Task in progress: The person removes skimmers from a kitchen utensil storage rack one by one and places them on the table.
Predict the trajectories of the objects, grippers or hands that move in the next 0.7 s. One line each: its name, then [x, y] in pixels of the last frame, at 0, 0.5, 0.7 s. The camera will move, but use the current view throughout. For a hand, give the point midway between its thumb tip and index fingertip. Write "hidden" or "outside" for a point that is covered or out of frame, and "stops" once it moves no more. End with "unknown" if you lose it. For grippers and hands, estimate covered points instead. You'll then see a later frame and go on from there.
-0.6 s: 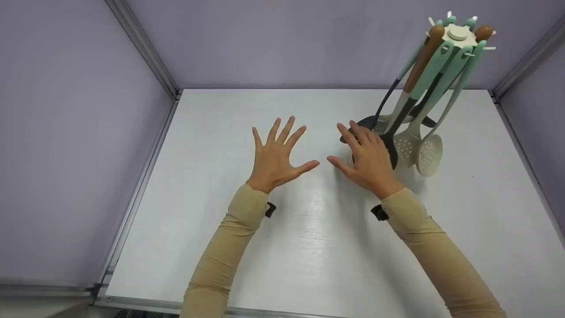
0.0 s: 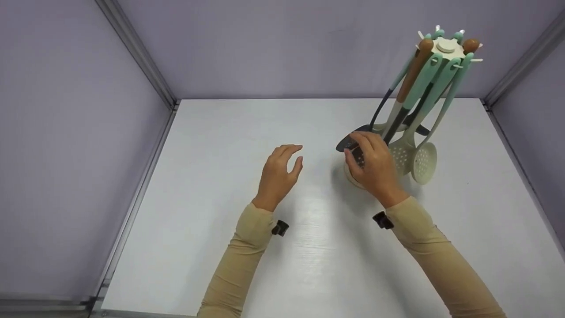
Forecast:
left hand: [302, 152] [312, 155] [313, 156]
right hand: [348, 141] [389, 113] [417, 94]

